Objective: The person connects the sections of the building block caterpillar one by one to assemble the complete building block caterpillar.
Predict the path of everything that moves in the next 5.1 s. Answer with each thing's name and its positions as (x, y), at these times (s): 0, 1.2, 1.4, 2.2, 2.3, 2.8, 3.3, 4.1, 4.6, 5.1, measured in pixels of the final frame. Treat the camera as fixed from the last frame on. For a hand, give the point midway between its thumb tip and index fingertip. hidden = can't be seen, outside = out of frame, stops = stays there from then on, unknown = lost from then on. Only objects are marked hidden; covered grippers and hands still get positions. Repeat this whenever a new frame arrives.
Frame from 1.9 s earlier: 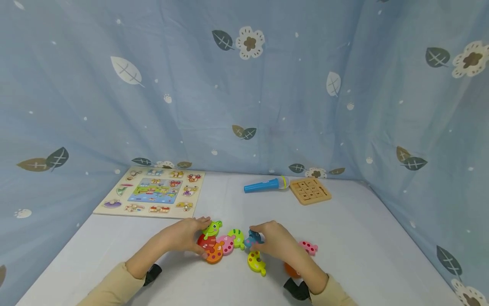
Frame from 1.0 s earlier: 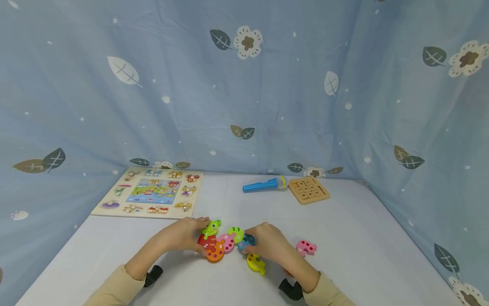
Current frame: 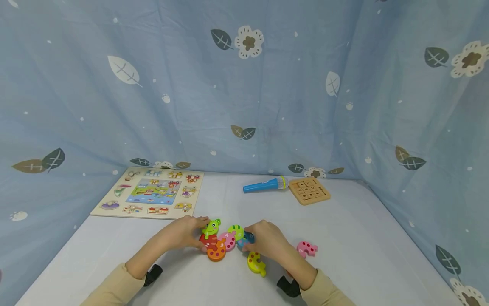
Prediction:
right hand: (241, 244) (242, 244) (242, 243) (241, 240) (241, 240) (249, 233) (265, 228) (262, 244) (253, 264) (254, 268)

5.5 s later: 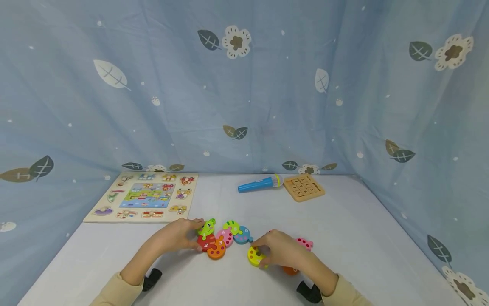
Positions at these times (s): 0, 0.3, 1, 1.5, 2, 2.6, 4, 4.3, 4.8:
yellow caterpillar block: (255, 257) (256, 256) (257, 254) (255, 252) (255, 251) (253, 252) (252, 242) stops
right hand: (252, 261) (257, 261) (262, 250) (259, 243) (257, 254) (252, 258) (252, 244) unknown

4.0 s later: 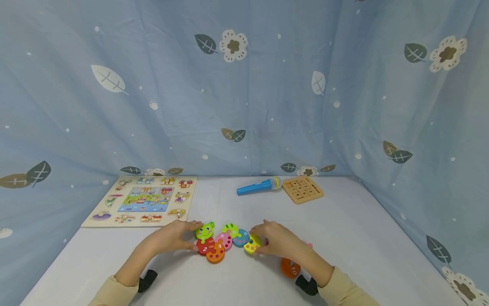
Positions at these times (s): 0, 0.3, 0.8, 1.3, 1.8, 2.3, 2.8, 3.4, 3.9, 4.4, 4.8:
red striped caterpillar block: (270, 243) (270, 243) (270, 243) (270, 243) (270, 243) (270, 243) (274, 243) (271, 242) (266, 235) (260, 231) (258, 232)

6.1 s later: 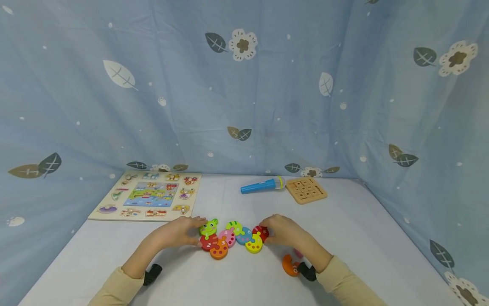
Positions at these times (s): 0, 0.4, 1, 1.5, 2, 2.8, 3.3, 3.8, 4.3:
pink dotted caterpillar block: (298, 252) (298, 252) (298, 252) (305, 247) (297, 242) (288, 236) (281, 230) (274, 224) (271, 222)
right hand: (261, 238) (269, 237) (302, 245) (303, 251) (297, 248) (288, 242) (280, 235) (273, 228) (269, 227)

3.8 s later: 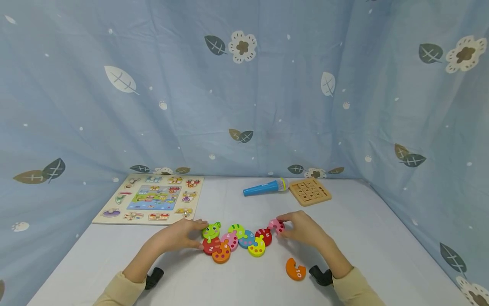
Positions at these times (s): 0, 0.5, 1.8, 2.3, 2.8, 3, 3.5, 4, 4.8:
right hand: (276, 231) (272, 230) (270, 232) (270, 233) (269, 233) (269, 233) (270, 232) (277, 244) (289, 272)

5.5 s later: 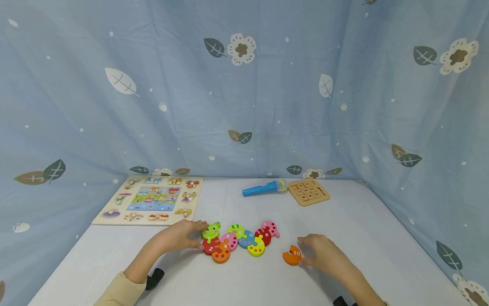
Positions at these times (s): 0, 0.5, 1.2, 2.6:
orange number 10 tail block: (292, 256) (290, 253) (289, 249) (280, 233)
right hand: (299, 257) (293, 258) (286, 255) (279, 238)

